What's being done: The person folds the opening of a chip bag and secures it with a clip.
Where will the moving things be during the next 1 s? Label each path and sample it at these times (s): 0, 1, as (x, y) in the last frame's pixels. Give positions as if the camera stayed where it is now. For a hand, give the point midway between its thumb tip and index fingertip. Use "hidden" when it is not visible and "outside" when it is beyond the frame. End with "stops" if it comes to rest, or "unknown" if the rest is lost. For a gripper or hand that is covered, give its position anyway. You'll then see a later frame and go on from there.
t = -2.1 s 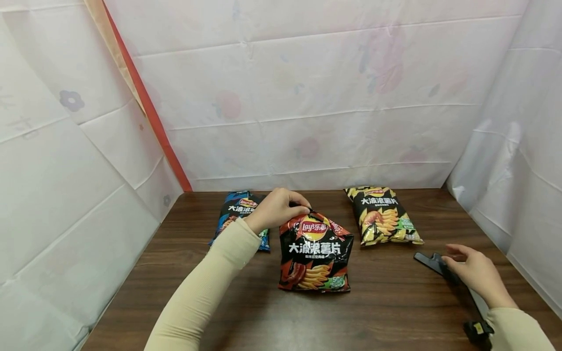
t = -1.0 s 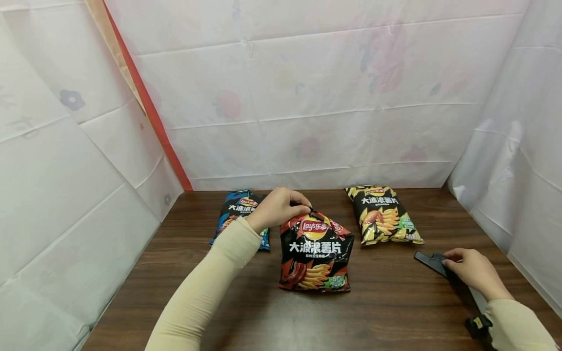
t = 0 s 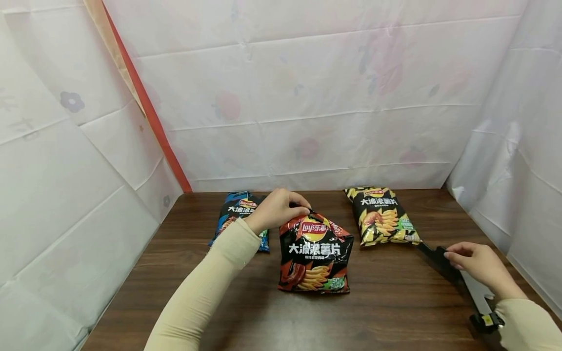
black bag clip: (440, 259) (415, 232)
right hand: (440, 253) (416, 223)

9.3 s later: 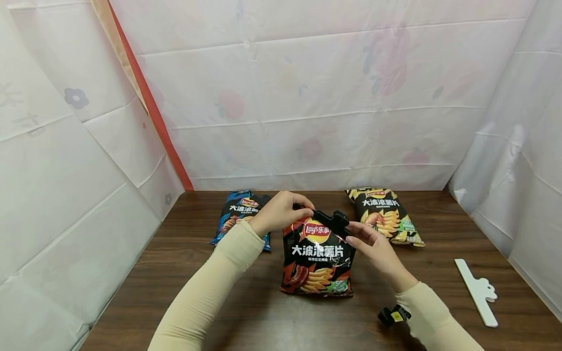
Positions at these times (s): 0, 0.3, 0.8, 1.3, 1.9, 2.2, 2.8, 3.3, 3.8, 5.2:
red and black chip bag: (318, 255) (318, 255) (317, 255) (318, 255) (317, 254) (318, 253) (317, 252) (317, 251) (317, 250) (315, 240)
black bag clip: (336, 225) (336, 225) (336, 225) (336, 224) (335, 223) (335, 223) (335, 222) (336, 221) (336, 220) (331, 212)
left hand: (307, 214) (307, 213) (307, 213) (307, 213) (305, 207) (299, 199) (282, 208) (281, 231) (288, 251) (290, 244)
right hand: (341, 231) (336, 242) (331, 254) (330, 255) (329, 255) (329, 255) (329, 253) (329, 252) (329, 252) (327, 237)

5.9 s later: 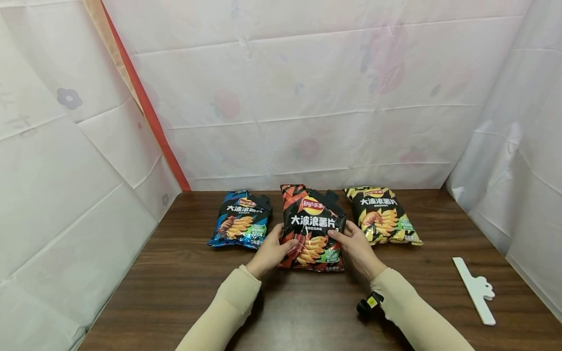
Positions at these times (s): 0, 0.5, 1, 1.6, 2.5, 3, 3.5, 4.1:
red and black chip bag: (313, 229) (310, 224) (309, 222) stops
left hand: (287, 232) (286, 226) (285, 222) (283, 218) stops
right hand: (325, 225) (323, 222) (319, 219) stops

